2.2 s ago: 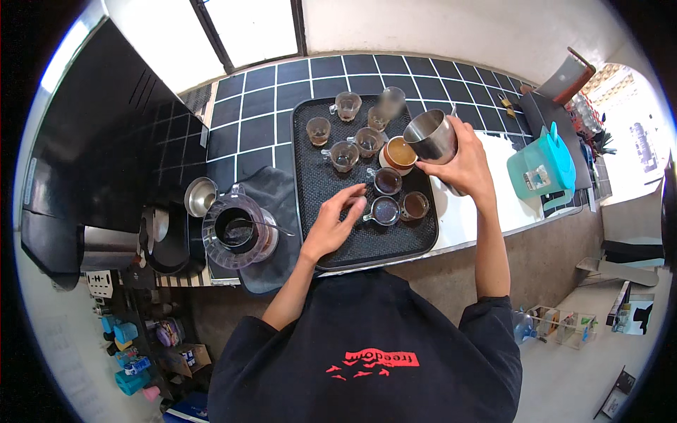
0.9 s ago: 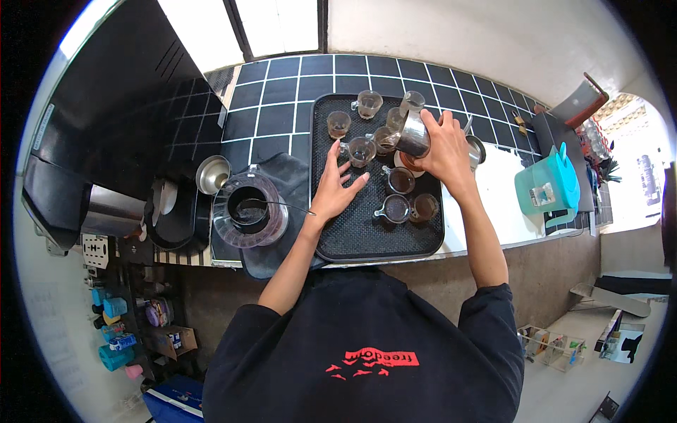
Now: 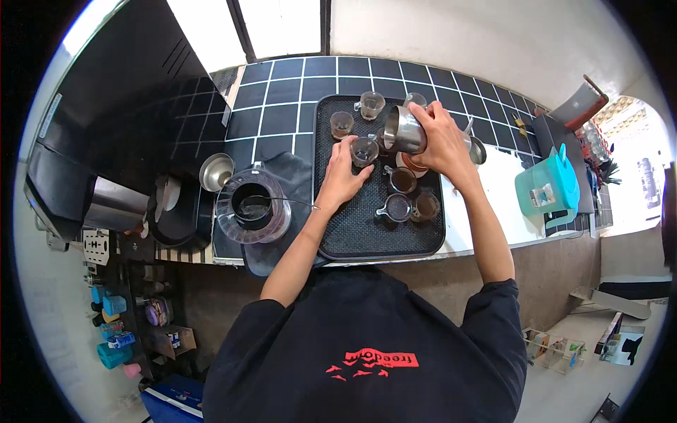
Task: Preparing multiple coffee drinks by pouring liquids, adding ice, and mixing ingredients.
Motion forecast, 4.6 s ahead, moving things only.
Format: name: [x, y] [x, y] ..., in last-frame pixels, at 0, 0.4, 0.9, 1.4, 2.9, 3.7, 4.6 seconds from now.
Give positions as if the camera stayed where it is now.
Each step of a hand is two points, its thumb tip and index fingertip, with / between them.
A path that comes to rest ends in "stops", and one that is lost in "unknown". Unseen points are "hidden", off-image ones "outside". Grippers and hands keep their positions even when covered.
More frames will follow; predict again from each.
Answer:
tall steel shaker cup: [419, 132] [414, 136] [404, 127] [401, 111] [282, 126] stops
clear coffee dripper with black insert: [252, 206] [252, 206] [252, 206] [252, 206] [257, 205] [242, 76] [264, 76]
long metal spoon: [286, 200] [286, 200] [286, 200] [286, 200] [289, 198] [296, 23] [308, 37]
left hand: [369, 168]/[354, 137] [374, 166]/[359, 138] [373, 167]/[354, 137] [365, 197]/[336, 161] [287, 226]/[216, 179] [277, 99]/[204, 49] [293, 96]/[228, 59]
right hand: [415, 156]/[414, 108] [412, 156]/[392, 113] [402, 134]/[373, 114] [403, 135]/[384, 88] [293, 140]/[324, 103] [328, 139]/[338, 115] [357, 151]/[361, 136]

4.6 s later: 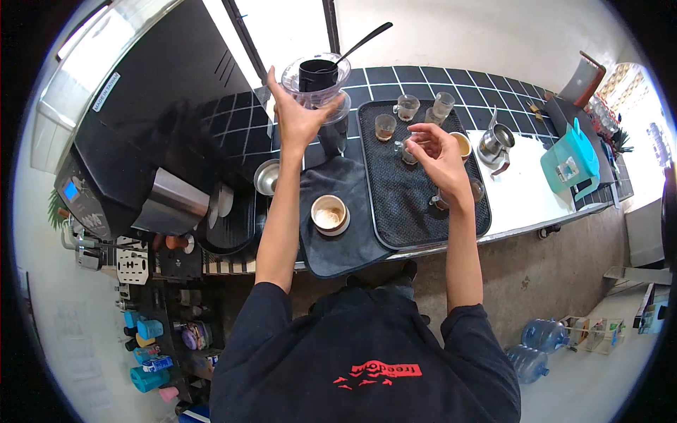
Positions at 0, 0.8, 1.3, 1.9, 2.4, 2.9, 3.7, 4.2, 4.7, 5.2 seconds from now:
stained white and brown ceramic cup: [329, 215] [329, 216] [332, 215] [447, 202] [514, 219] [494, 227] [348, 227] [343, 204] stops
teal plastic pitcher: [569, 161] [569, 161] [569, 161] [569, 161] [570, 162] [573, 156] [520, 60] [446, 21] [402, 25] [383, 23]
left hand: [344, 99]/[276, 68] [349, 226]/[315, 195] [354, 225]/[326, 193] [459, 222]/[432, 174] [516, 240]/[512, 198] [501, 246]/[491, 205] [373, 225]/[328, 211] [366, 209]/[330, 188] [370, 213]/[337, 187] unknown
right hand: [408, 145]/[408, 131] [356, 219]/[352, 206] [414, 226]/[415, 205] [584, 198]/[585, 195] [589, 181]/[579, 177] [599, 177]/[589, 174] [575, 45]/[563, 44] outside outside outside

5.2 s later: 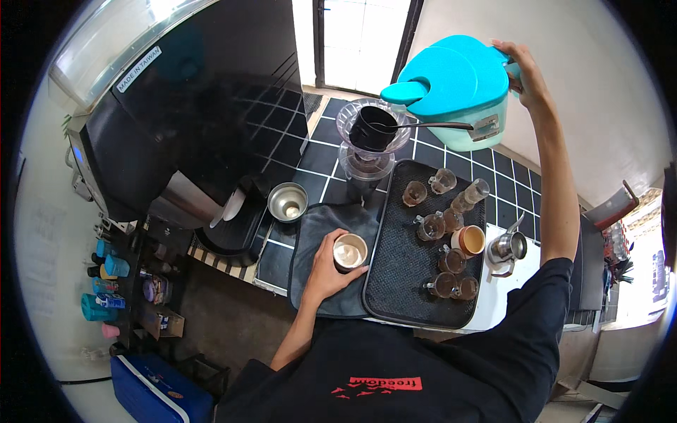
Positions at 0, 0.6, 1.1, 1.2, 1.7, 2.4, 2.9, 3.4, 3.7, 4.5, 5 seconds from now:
teal plastic pitcher: [459, 93] [450, 86] [452, 80] [452, 79] [451, 78] [460, 102] [556, 134] [589, 251] [570, 266] [560, 258] [560, 258]
right hand: [498, 39]/[491, 56] [481, 29]/[474, 38] [480, 23]/[474, 27] [480, 21]/[475, 27] [476, 19]/[481, 29] [517, 64]/[503, 70] [617, 150]/[605, 158] [617, 282]/[610, 276] [592, 291]/[581, 290] [586, 277]/[585, 276] [477, 178]/[482, 157]

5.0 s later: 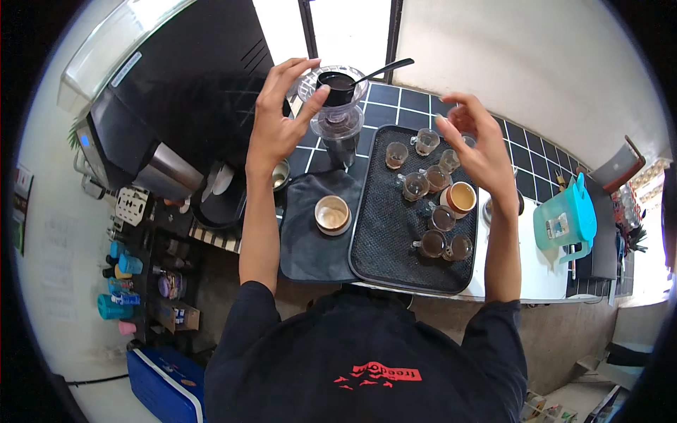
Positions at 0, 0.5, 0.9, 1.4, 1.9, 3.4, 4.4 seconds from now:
long metal spoon: [378, 72] [378, 74] [373, 70] [361, 64] [359, 61] [370, 63] [370, 61]
left hand: [326, 93]/[318, 65] [341, 124]/[332, 80] [341, 128]/[333, 92] [339, 120]/[329, 90] [342, 122]/[328, 92] [342, 122]/[326, 92] [336, 116]/[323, 86]
right hand: [442, 122]/[447, 103] [390, 82]/[391, 71] [381, 67]/[375, 73] [375, 67]/[363, 63] [370, 67]/[360, 61] [373, 47]/[371, 66] [368, 49]/[369, 64]

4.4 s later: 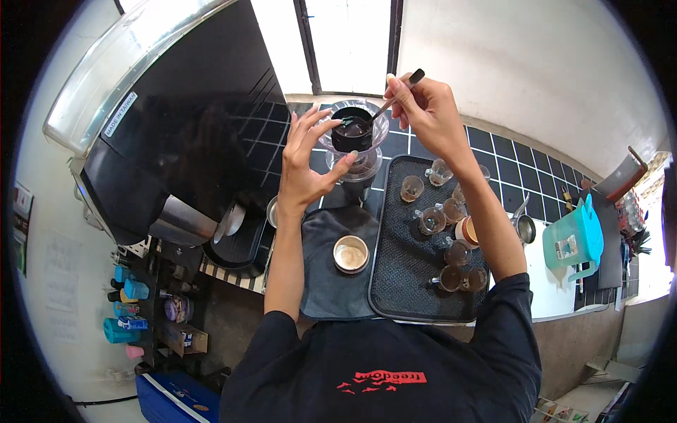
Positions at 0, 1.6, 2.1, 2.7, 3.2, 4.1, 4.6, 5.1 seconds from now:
long metal spoon: [394, 99] [407, 124] [407, 124] [407, 124] [407, 124] [407, 124] hidden hidden
stained white and brown ceramic cup: [351, 255] [350, 254] [351, 251] [351, 255] [351, 255] [339, 245] [353, 258] [353, 258]
left hand: [353, 155]/[338, 122] [365, 262]/[349, 229] [367, 262]/[346, 227] [356, 274]/[317, 248] [364, 285]/[321, 265] [348, 250]/[324, 230] [337, 318]/[318, 312] [394, 381]/[388, 375]
right hand: [389, 84]/[388, 98] [471, 250]/[468, 241] [470, 259]/[466, 252] [480, 283]/[475, 277] [479, 334]/[475, 331] [469, 344]/[463, 343] [458, 359]/[454, 359] [429, 390]/[430, 389]

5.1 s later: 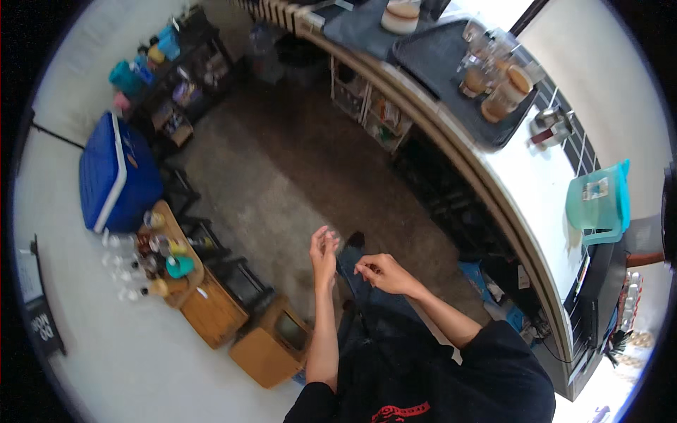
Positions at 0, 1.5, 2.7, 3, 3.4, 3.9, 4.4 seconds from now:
left hand: [330, 232]/[328, 225] [335, 248]/[331, 246] [329, 208]/[332, 207] [339, 209]/[342, 209] [345, 209]/[348, 210] [355, 205]/[357, 207] [356, 206]/[358, 206]
right hand: [360, 267]/[360, 271] [346, 239]/[343, 237] [410, 196]/[413, 195] [431, 180]/[433, 176] [454, 163]/[453, 153] [461, 156]/[462, 146] [455, 171]/[461, 160]

